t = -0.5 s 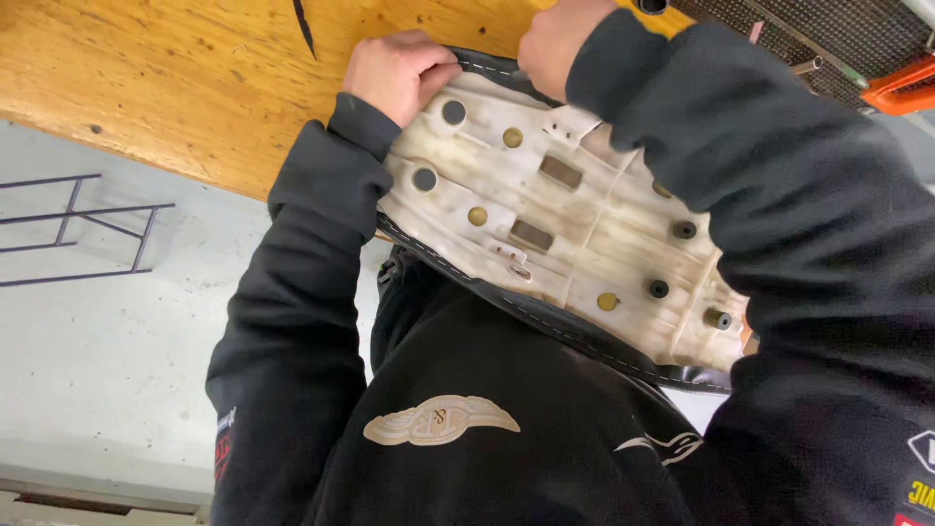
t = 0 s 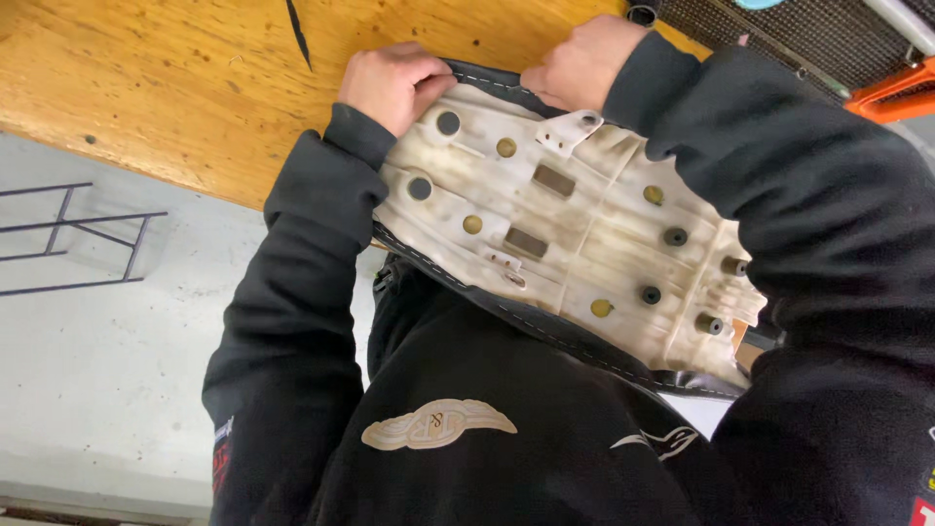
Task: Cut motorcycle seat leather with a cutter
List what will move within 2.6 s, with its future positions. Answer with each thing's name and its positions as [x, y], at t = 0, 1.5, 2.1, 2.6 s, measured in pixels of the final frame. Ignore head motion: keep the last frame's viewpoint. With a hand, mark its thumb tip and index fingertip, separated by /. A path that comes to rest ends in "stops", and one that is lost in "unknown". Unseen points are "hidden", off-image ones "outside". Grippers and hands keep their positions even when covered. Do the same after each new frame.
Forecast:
right hand: [539, 88]/[549, 83] [592, 113]/[523, 99] [592, 119]/[528, 96] [564, 126]/[538, 100]

